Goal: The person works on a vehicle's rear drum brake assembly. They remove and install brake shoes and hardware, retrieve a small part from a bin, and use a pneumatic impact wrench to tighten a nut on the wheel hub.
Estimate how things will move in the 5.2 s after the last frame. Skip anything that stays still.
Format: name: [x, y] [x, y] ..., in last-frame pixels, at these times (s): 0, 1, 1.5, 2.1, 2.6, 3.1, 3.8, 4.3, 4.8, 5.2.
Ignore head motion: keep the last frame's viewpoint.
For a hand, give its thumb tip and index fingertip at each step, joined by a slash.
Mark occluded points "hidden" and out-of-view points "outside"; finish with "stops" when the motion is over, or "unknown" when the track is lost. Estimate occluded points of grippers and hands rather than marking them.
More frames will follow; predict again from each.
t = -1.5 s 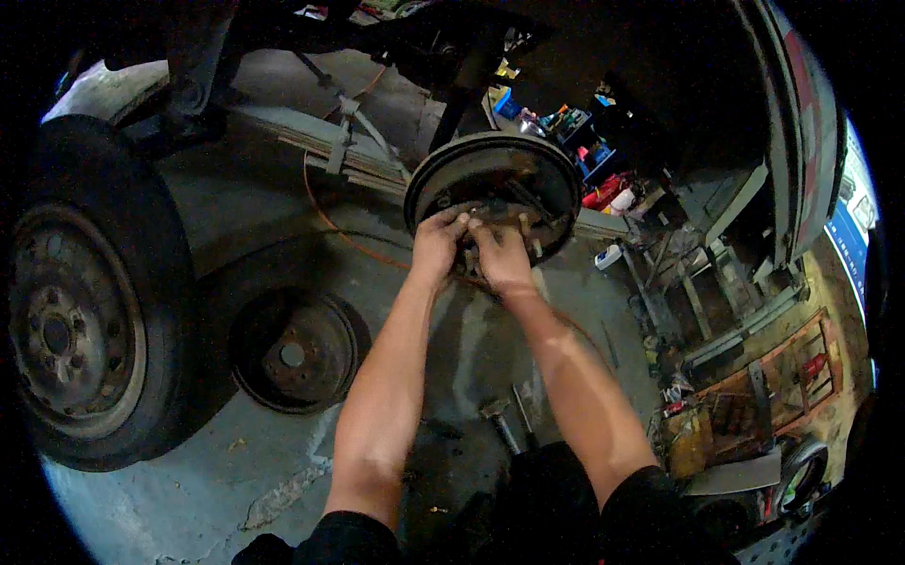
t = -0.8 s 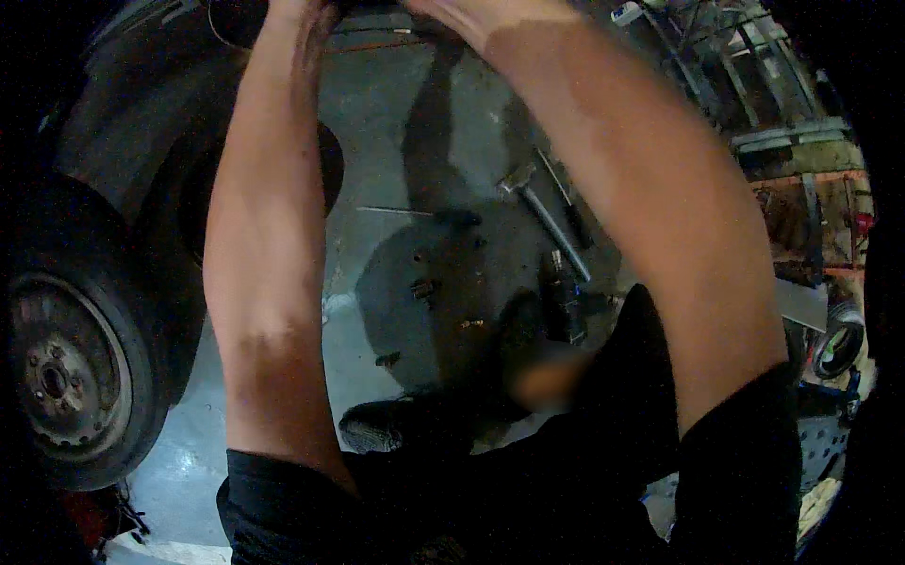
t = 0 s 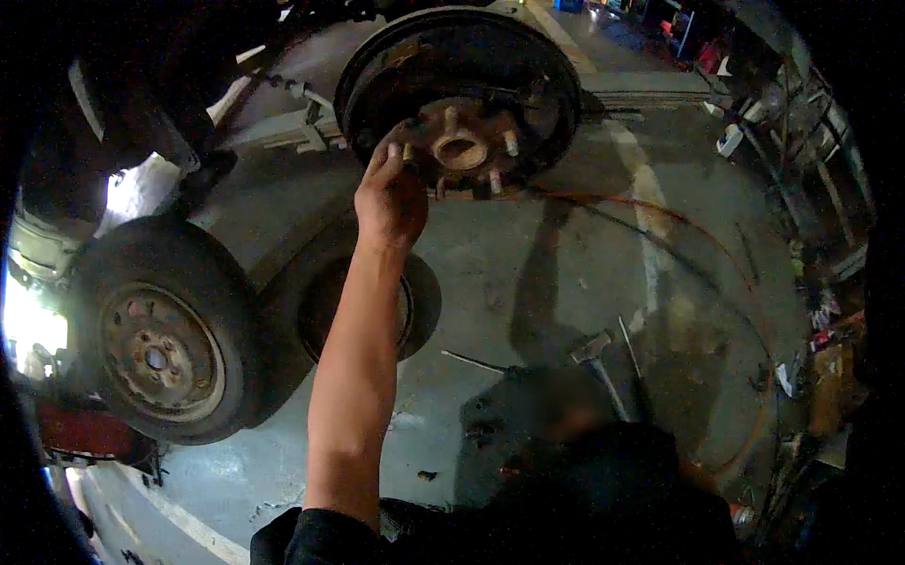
brass-coloured wheel stud bolt: hidden [621, 353] [686, 494] hidden hidden hidden hidden hidden hidden hidden
left hand: [392, 147]/[406, 126] [384, 152]/[401, 136] [399, 156]/[417, 170] [398, 458]/[412, 436] [200, 378]/[228, 358] [189, 455]/[224, 437] [599, 276]/[595, 262] [725, 251]/[708, 249] [823, 255]/[815, 249] [819, 186]/[812, 184]
right hand: [561, 424]/[560, 418] [612, 349]/[604, 362] [689, 495]/[678, 481] unknown

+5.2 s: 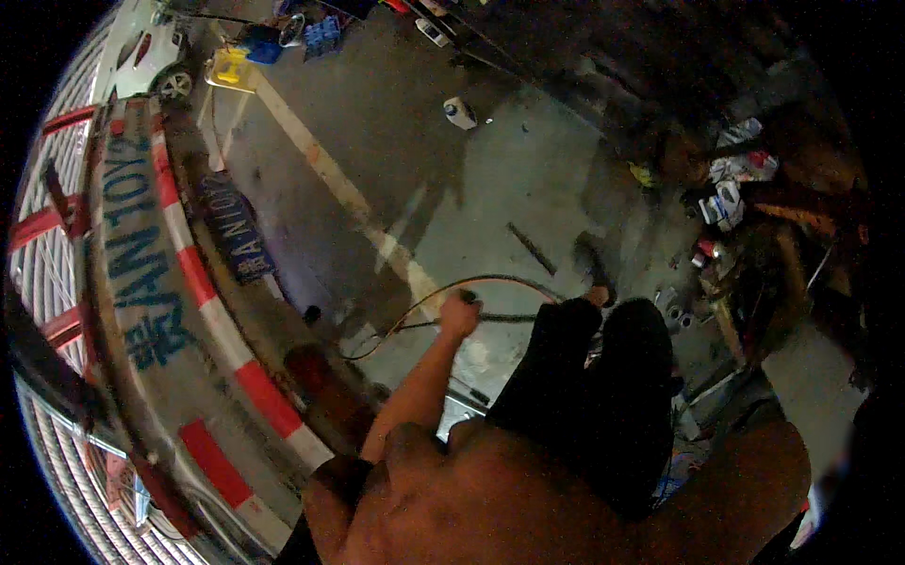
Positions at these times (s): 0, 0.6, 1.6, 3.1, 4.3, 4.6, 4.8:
left hand: [478, 305]/[473, 302] [405, 233]/[403, 236] [286, 77]/[290, 81] [214, 127]/[217, 127] [172, 180]/[175, 181] stops
right hand: [404, 535]/[414, 513] [354, 36]/[364, 33] outside [244, 10]/[252, 7] [179, 98]/[180, 96] [178, 110]/[181, 106] [174, 125]/[178, 119]

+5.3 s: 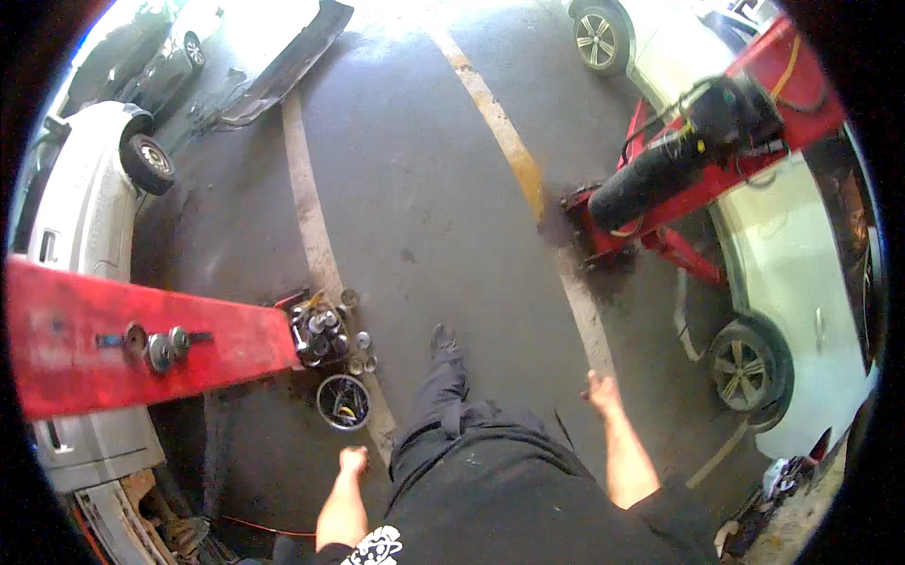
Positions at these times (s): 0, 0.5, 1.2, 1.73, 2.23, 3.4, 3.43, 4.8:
left hand: [364, 447]/[365, 452] [347, 192]/[340, 200] [380, 117]/[375, 124] [413, 11]/[412, 14] outside outside outside outside
right hand: [590, 371]/[587, 385] [555, 290]/[559, 305] [535, 82]/[543, 91] [536, 50]/[543, 62] outside outside outside outside

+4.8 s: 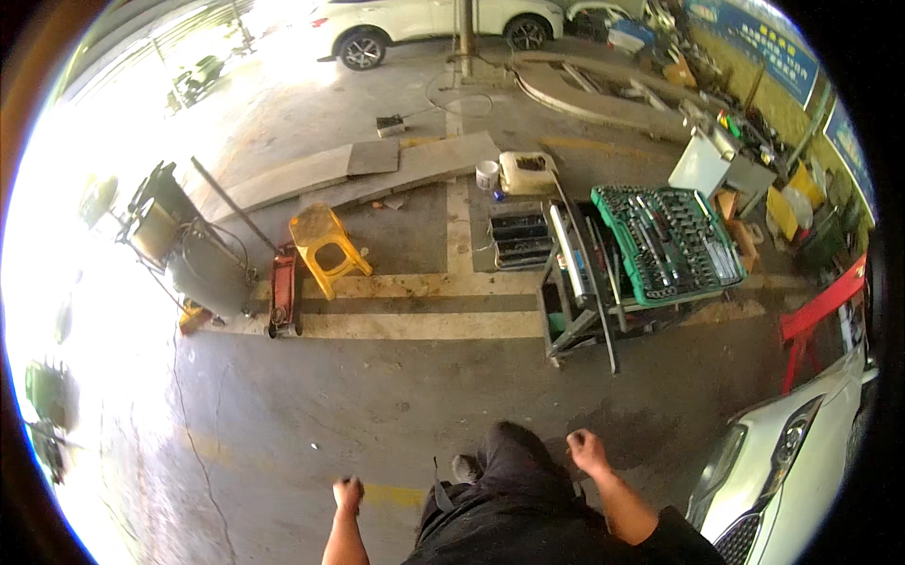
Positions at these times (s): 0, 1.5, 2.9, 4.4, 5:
left hand: [355, 479]/[358, 485] [364, 142]/[364, 146] [514, 183]/[514, 181] [509, 172]/[509, 172] [503, 158]/[505, 164]
right hand: [568, 436]/[571, 439] [462, 235]/[473, 237] [484, 166]/[478, 167] [483, 168]/[479, 168] [495, 164]/[494, 169]

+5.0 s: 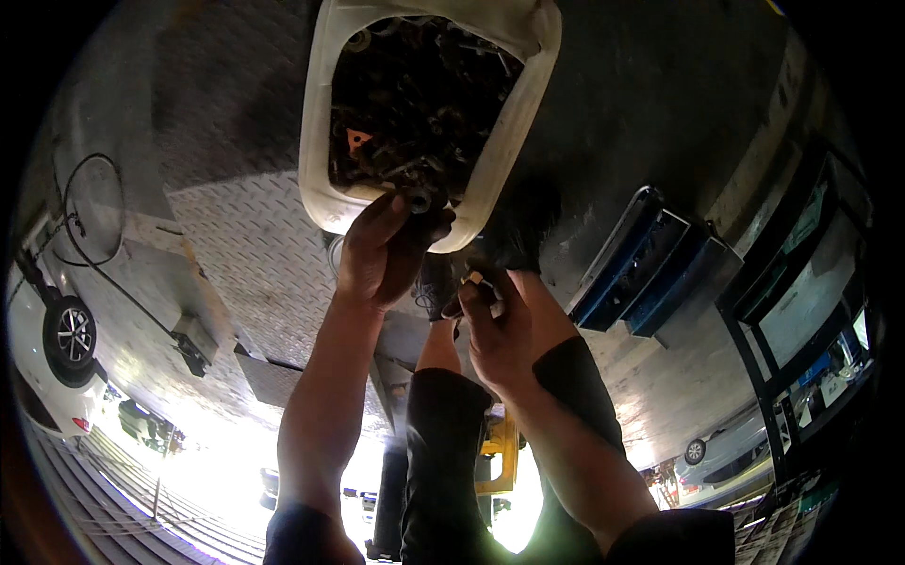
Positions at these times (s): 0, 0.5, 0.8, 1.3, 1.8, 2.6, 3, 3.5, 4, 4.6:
brass-coloured wheel stud bolt: [474, 280] [469, 275] [479, 279] [465, 299] [470, 282] [464, 293] [436, 298] [429, 326] hidden hidden
grey steel nut: [419, 201] [451, 266] [465, 272] [454, 304] [436, 288] [412, 273] [416, 283] [413, 315] outside outside
left hand: [397, 200]/[420, 177] [433, 256]/[455, 248] [448, 277]/[451, 252] [448, 306]/[443, 282] [441, 304]/[432, 266] [389, 279]/[420, 262] [395, 286]/[420, 269] [402, 328]/[406, 304] outside unknown
right hand: [464, 290]/[466, 268] [457, 293]/[472, 257] [467, 297]/[482, 257] [463, 309]/[455, 270] [474, 298]/[466, 263] [452, 308]/[471, 272] [429, 316]/[439, 279] [419, 342]/[424, 305] outside outside

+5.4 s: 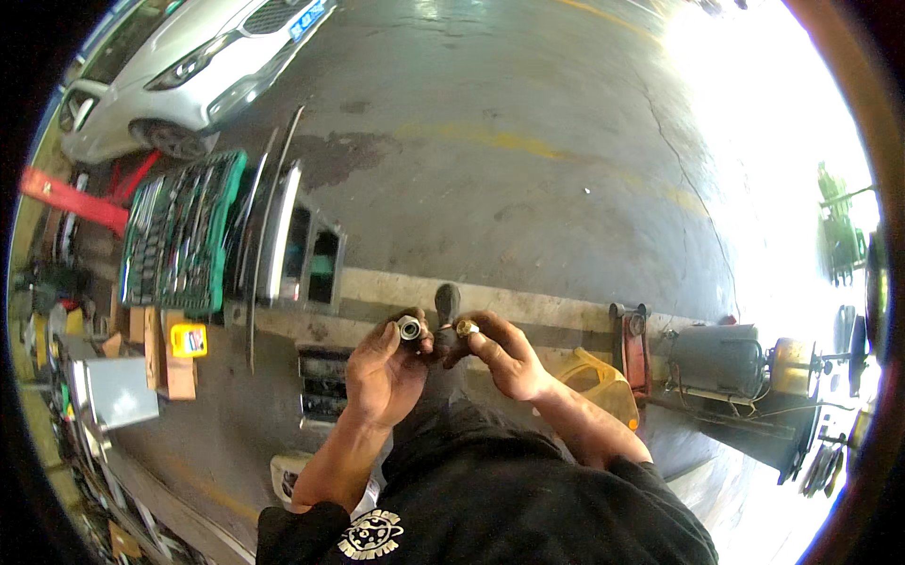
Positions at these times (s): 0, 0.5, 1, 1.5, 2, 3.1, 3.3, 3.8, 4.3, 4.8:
brass-coloured wheel stud bolt: [465, 328] [507, 65] outside outside outside hidden hidden hidden hidden hidden
grey steel nut: [409, 329] [485, 56] outside outside outside outside outside outside outside outside
left hand: [388, 327]/[415, 315] [474, 51]/[489, 52] outside outside outside outside outside outside outside outside
right hand: [474, 337]/[456, 327] [506, 71]/[512, 62] outside outside outside outside outside outside outside outside

